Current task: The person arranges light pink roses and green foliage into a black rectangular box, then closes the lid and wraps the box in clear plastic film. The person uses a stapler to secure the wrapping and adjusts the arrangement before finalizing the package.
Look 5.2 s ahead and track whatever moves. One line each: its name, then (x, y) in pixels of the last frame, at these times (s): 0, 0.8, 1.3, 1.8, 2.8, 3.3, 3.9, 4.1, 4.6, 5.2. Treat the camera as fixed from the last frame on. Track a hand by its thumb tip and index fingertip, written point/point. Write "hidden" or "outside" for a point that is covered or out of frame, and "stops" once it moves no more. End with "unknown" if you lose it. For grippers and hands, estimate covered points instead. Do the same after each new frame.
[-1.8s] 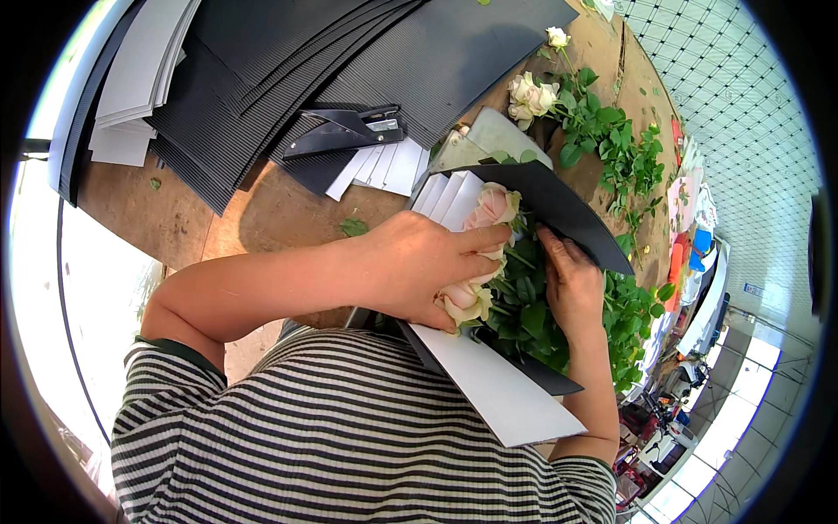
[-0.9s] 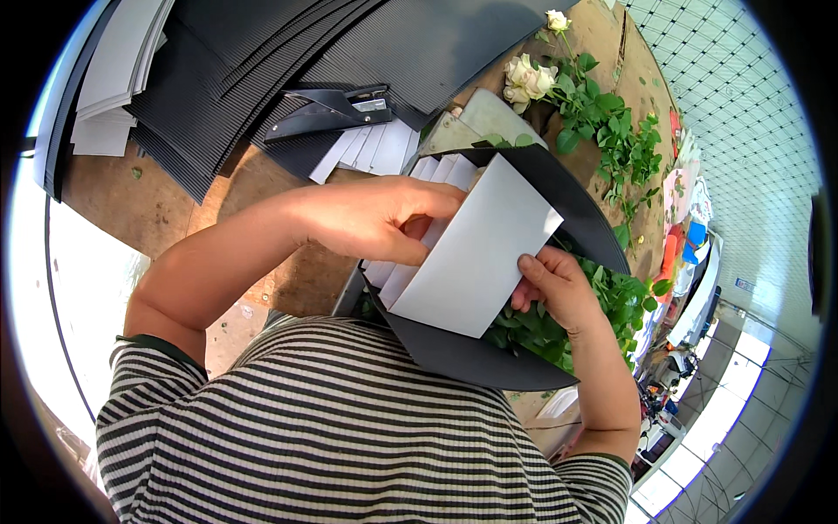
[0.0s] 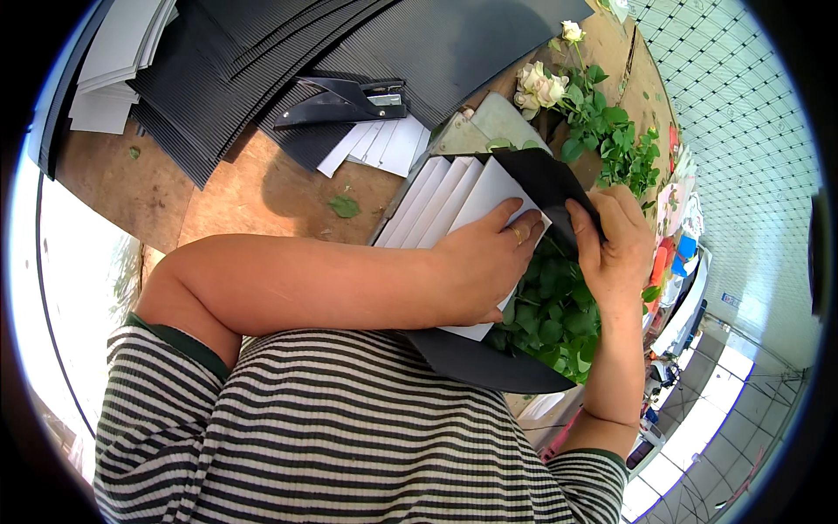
rose bouquet in black cardboard sleeve: (543, 242) (499, 258) (495, 262) (503, 270) (494, 273) (487, 252) (487, 251) (487, 253) (497, 259) (496, 263)
white paper divider strip: (482, 216) (483, 295) (461, 291) (461, 291) hidden hidden hidden hidden hidden hidden
black plier stapler: (343, 102) (343, 102) (343, 102) (343, 102) (343, 102) (343, 102) (347, 121) (374, 179) (417, 218) (426, 212)
left hand: (491, 301)/(524, 235) (459, 309)/(452, 289) (474, 216)/(446, 229) (446, 221)/(438, 218) (471, 221)/(462, 215) (451, 195)/(429, 179) (306, 151)/(340, 91) (299, 208)/(377, 153) (327, 220)/(403, 197) (357, 215)/(384, 183)
right hand: (569, 209)/(580, 200) (514, 264)/(515, 243) (502, 260)/(504, 245) (499, 370)/(509, 344) (488, 274)/(514, 272) (484, 246)/(546, 193) (492, 244)/(546, 200) stops

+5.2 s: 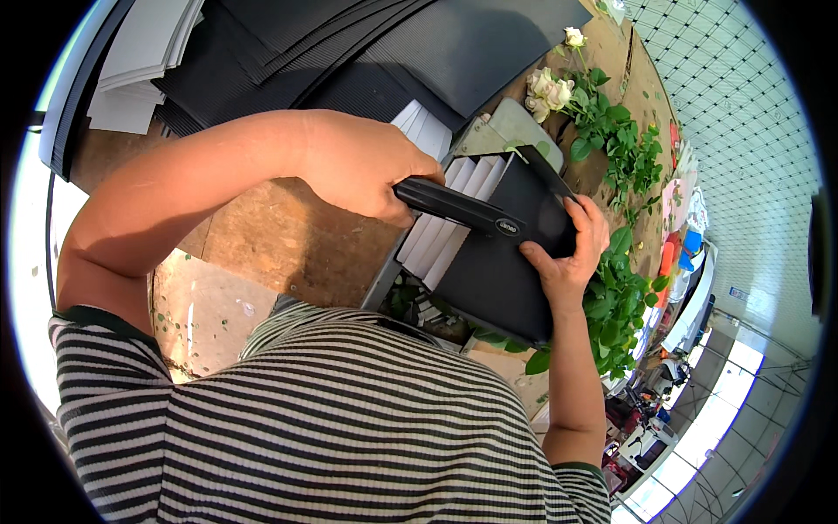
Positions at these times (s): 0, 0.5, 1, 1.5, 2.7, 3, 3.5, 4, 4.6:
rose bouquet in black cardboard sleeve: (517, 259) (515, 251) (515, 252) (519, 252) (522, 248) (519, 255) (568, 275) (536, 266) (538, 271)
black plier stapler: (458, 208) (451, 138) (458, 137) (375, 206) (360, 253) (516, 171) (592, 242) (578, 309) (572, 296)
left hand: (395, 211)/(416, 183) (412, 105)/(460, 88) (418, 130)/(437, 98) (341, 184)/(388, 162) (308, 232)/(352, 204) (476, 246)/(488, 215) (526, 302)/(573, 227) (513, 284)/(539, 247) (510, 292)/(540, 247)
right hand: (518, 243)/(566, 201) (516, 246)/(564, 204) (516, 244)/(565, 203) (520, 243)/(568, 204) (514, 231)/(563, 193) (550, 210)/(569, 188) (544, 273)/(574, 222) (567, 332)/(571, 302) (552, 317)/(564, 288)

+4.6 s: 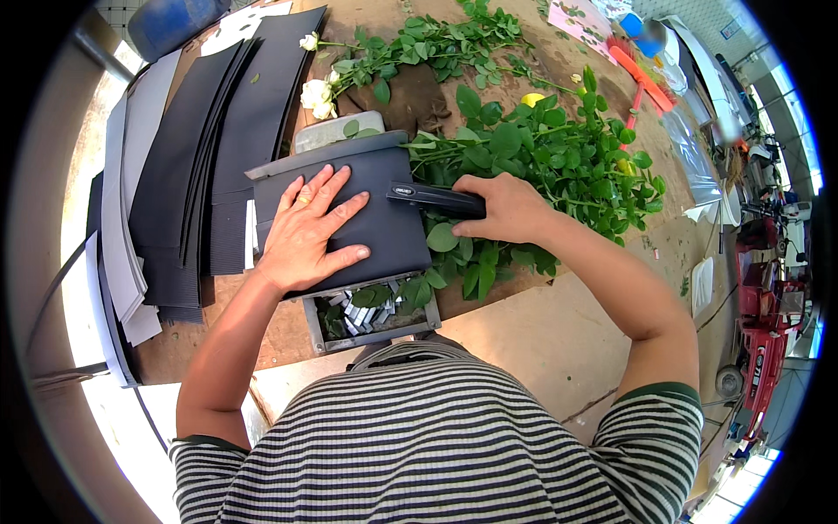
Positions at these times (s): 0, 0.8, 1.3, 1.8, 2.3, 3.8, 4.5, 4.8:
rose bouquet in black cardboard sleeve: (373, 216) (326, 228) (336, 218) (366, 213) (417, 173) (706, 449) (707, 329) (708, 270)
black plier stapler: (439, 199) (208, 276) (243, 295) (250, 299) stops
left hand: (367, 253)/(363, 199) (223, 263)/(208, 226) (285, 292)/(268, 270) (310, 274)/(322, 276) (314, 274)/(321, 197) outside/(709, 488) (708, 281)/(691, 256) (702, 212)/(687, 214)
right hand: (459, 233)/(458, 197) (309, 307)/(298, 264) (353, 281)/(355, 281) (355, 289)/(350, 283) (493, 281)/(487, 268) (658, 389)/(655, 367) (710, 343)/(707, 330) (725, 285)/(721, 274)

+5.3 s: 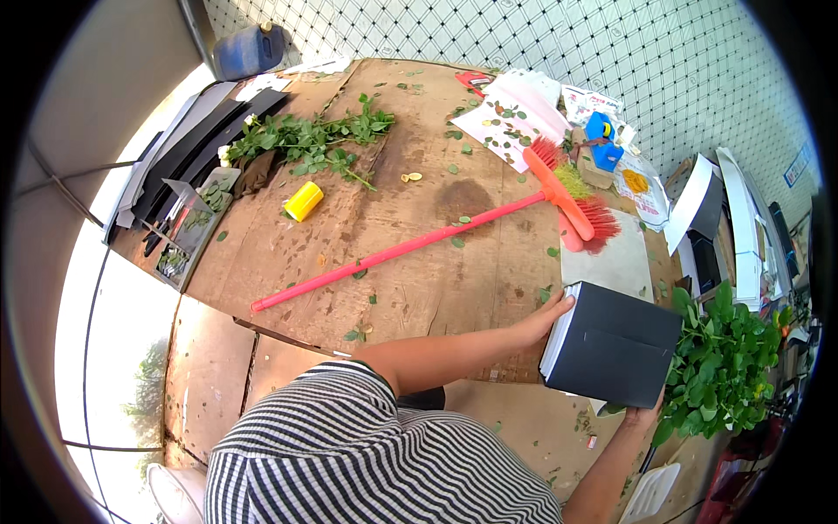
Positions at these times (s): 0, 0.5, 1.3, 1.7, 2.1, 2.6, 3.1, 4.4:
rose bouquet in black cardboard sleeve: (626, 347) (626, 303) (646, 335) (630, 331) (618, 316) (652, 311) (652, 311) (688, 306)
brown work glove: (257, 173) (257, 173) (251, 184) (208, 176) (279, 188) (636, 279) (677, 325) (668, 299)
left hand: (574, 296)/(568, 296) (416, 182)/(387, 169) (258, 199)/(247, 186) (195, 162)/(195, 153) unknown
right hand: (659, 373)/(655, 360) (655, 329)/(653, 324) (670, 364)/(672, 364) (673, 342)/(681, 350) (673, 363)/(690, 363) (652, 336)/(636, 302) (699, 330)/(697, 335) (692, 313)/(685, 301)

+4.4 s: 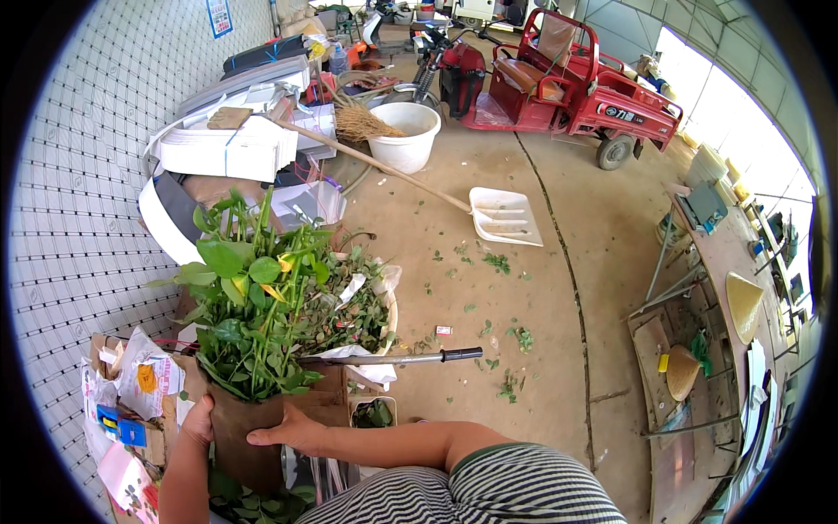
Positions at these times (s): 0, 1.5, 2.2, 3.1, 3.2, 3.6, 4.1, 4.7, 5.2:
rose bouquet in black cardboard sleeve: (251, 380) (263, 419) (347, 507) (288, 469) (287, 471) (301, 472) (302, 480) (295, 499) (300, 508)
brown work glove: (246, 439) (319, 462) outside (267, 457) (264, 454) (268, 446) (267, 444) (265, 456) (272, 478)
long-handled stem cutter lever: (390, 358) (390, 358) (257, 286) (339, 343) (340, 346) (346, 348) (371, 361) hidden hidden
left hand: (205, 394)/(230, 378) (268, 461)/(273, 443) outside/(329, 509) (289, 436)/(260, 419) (289, 439)/(257, 422) (298, 445)/(259, 429) (303, 446)/(261, 436) (309, 433)/(272, 418) (311, 430)/(273, 416)
right hand: (251, 434)/(244, 401) (350, 431)/(335, 416) (382, 195)/(327, 202) (480, 330)/(473, 317) (483, 332)/(477, 321) (489, 341)/(485, 332) (461, 366)/(455, 358) (172, 400)/(167, 398) (181, 404)/(181, 400)

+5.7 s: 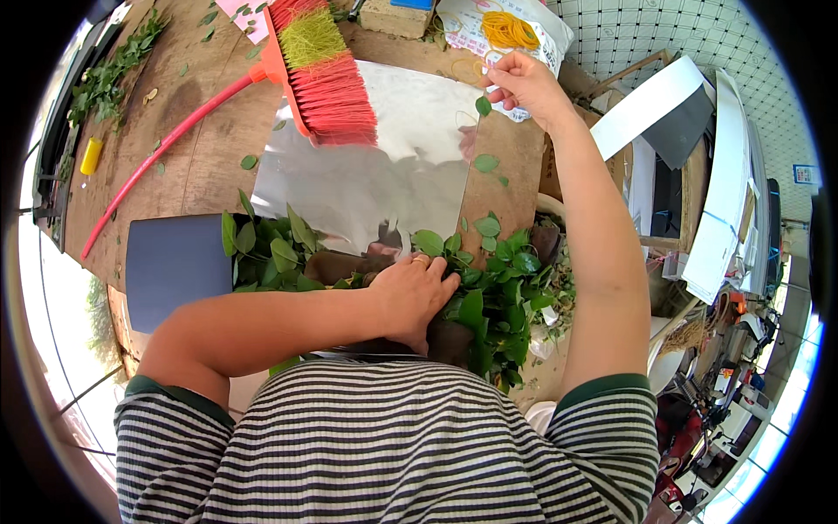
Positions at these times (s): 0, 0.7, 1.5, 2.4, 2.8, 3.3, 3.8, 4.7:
rose bouquet in black cardboard sleeve: (301, 272) (315, 313) (301, 279) (405, 258) (383, 210) (430, 260) (452, 252) (336, 249)
brown work glove: (367, 288) (380, 301) (400, 320) (370, 351) (381, 321) (456, 317) (552, 384) (129, 209)
yellow rubber band: (482, 68) (547, 348) hidden hidden hidden hidden hidden hidden
left hand: (421, 345)/(450, 278) (322, 434)/(351, 320) (410, 344)/(454, 278) (406, 343)/(459, 250) (412, 332)/(470, 208) (528, 304)/(500, 287) (581, 370)/(612, 326) (98, 192)/(86, 191)
right hand: (488, 71)/(490, 74) (567, 359)/(550, 351) (503, 399)/(512, 383) (513, 383)/(518, 374) (504, 345)/(503, 322) (416, 364)/(428, 301) (428, 356)/(400, 333) (409, 186)/(431, 153)

